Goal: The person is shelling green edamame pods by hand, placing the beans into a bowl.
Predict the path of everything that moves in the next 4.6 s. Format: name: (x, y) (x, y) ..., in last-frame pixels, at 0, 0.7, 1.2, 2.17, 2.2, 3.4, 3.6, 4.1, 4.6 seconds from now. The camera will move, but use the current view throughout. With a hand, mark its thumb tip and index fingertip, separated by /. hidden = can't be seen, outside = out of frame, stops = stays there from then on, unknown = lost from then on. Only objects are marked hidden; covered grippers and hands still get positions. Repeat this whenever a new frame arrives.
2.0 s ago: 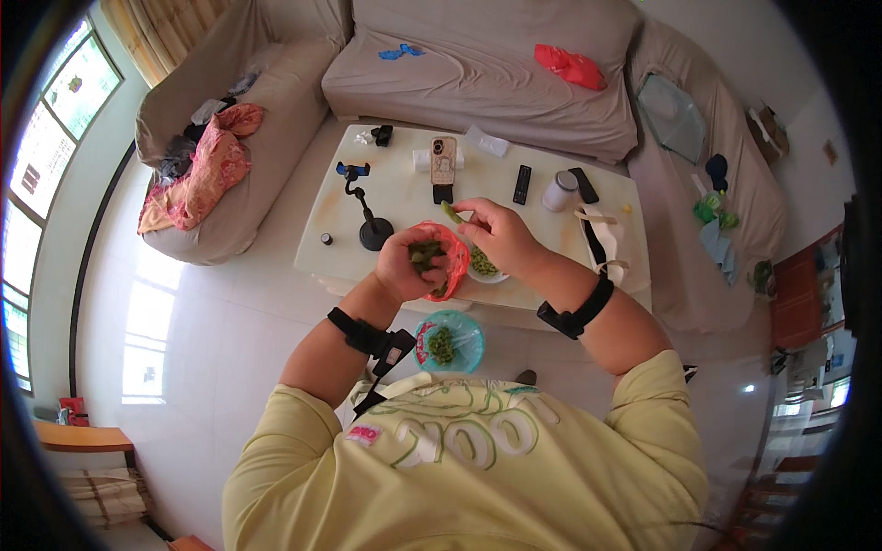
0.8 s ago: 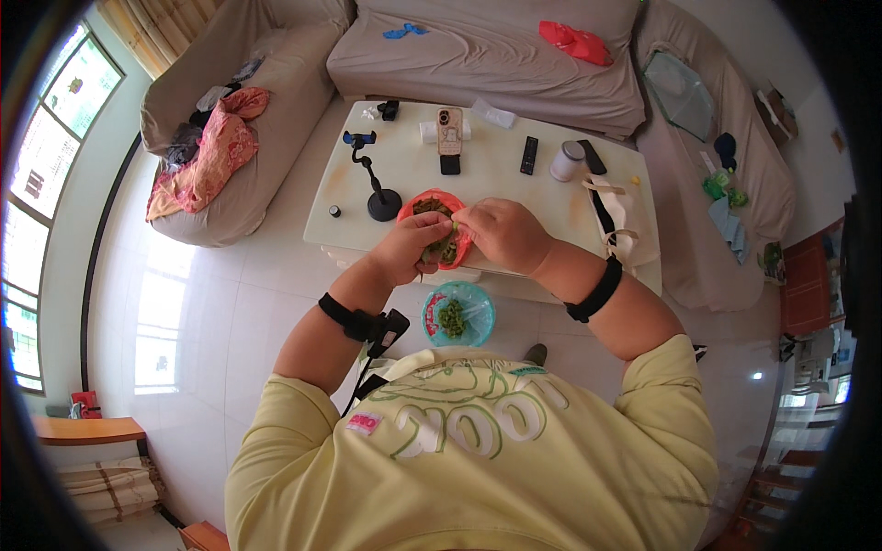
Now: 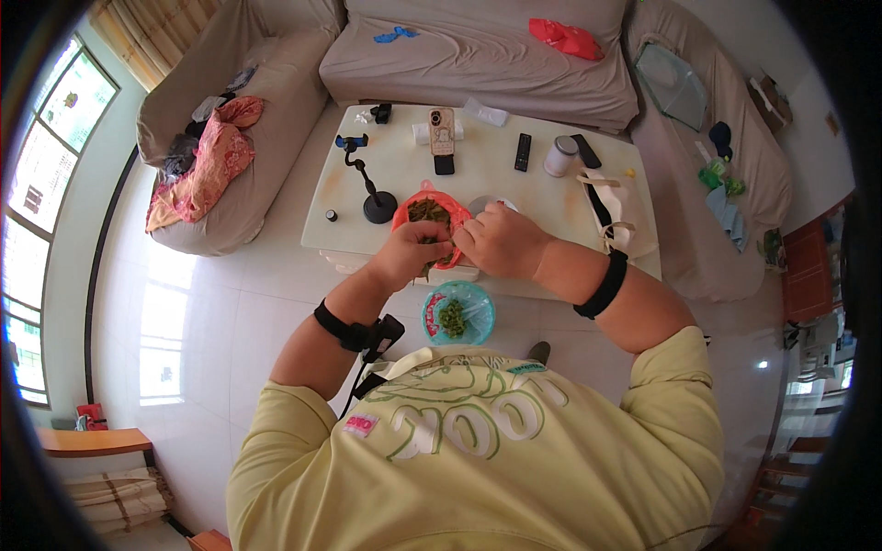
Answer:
green edamame pod: (452, 237) (453, 256) (449, 249) (438, 228) (438, 228) (470, 231) stops
left hand: (450, 243)/(450, 245) (443, 264)/(447, 254) (446, 251)/(449, 243) (428, 232)/(428, 232) (429, 232)/(426, 232) (461, 248)/(459, 243) stops
right hand: (471, 244)/(476, 240) (459, 250)/(462, 259) (461, 274)/(467, 282) (470, 284)/(463, 282) (470, 282)/(462, 279) (463, 235)/(467, 228) stops

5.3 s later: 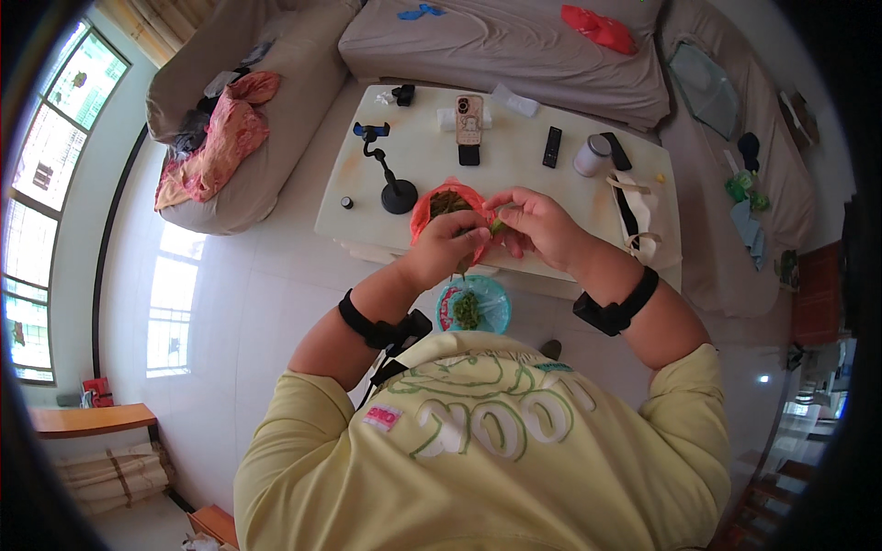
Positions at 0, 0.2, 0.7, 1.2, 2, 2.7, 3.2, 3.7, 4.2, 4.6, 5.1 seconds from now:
handful of green edamame pods: (464, 259) (466, 247) (474, 222) (461, 204) (449, 210) (456, 269) (459, 280) (457, 267) (468, 299) (458, 267) (451, 253)
green edamame pod: (498, 222) (498, 212) (489, 185) (473, 193) (484, 255) hidden hidden hidden hidden hidden hidden
left hand: (484, 231)/(489, 238) (486, 216)/(492, 222) (483, 179)/(494, 182) (463, 171)/(471, 177) (444, 180)/(456, 185) (462, 240)/(465, 246) (471, 251)/(469, 257) (473, 244)/(476, 246) (484, 289)/(488, 290) (459, 239)/(479, 251) (454, 227)/(464, 235)
right hand: (501, 210)/(489, 209) (504, 196)/(488, 200) (496, 186)/(491, 178) (490, 207)/(480, 197) (501, 265)/(494, 261) (489, 270)/(481, 255) (488, 281)/(481, 269) (503, 239)/(505, 234) (543, 213)/(539, 217) (535, 192)/(533, 197) (472, 257)/(469, 245)

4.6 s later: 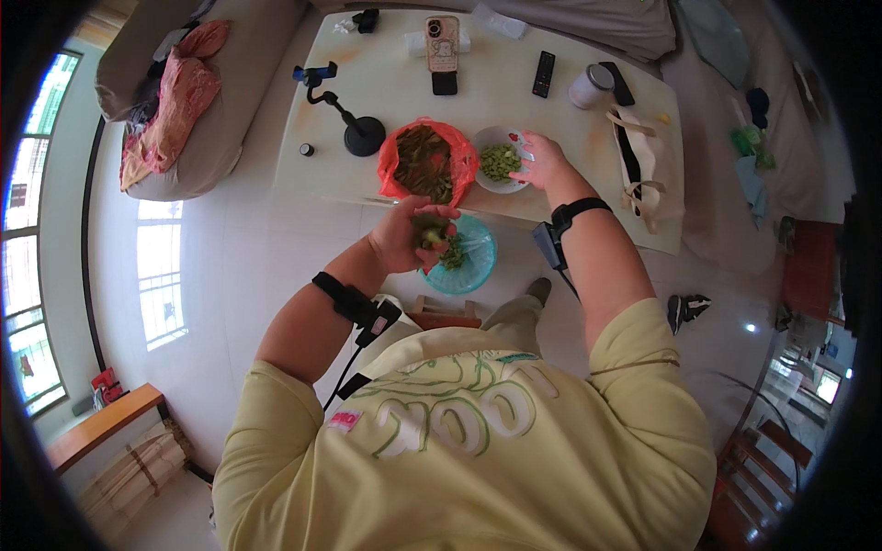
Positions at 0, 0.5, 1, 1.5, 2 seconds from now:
handful of green edamame pods: (430, 231) (419, 220) (396, 239) (413, 264) (411, 277)
green edamame pod: hidden (432, 219) (428, 233) (448, 244) (446, 250)
left hand: (429, 197)/(454, 211) (421, 187)/(434, 198) (406, 204)/(420, 214) (435, 222)/(440, 240) (435, 232)/(438, 251)
right hand: (523, 131)/(521, 135) (444, 226)/(439, 213) (447, 237)/(448, 223) (471, 253)/(473, 240) (458, 262)/(471, 254)

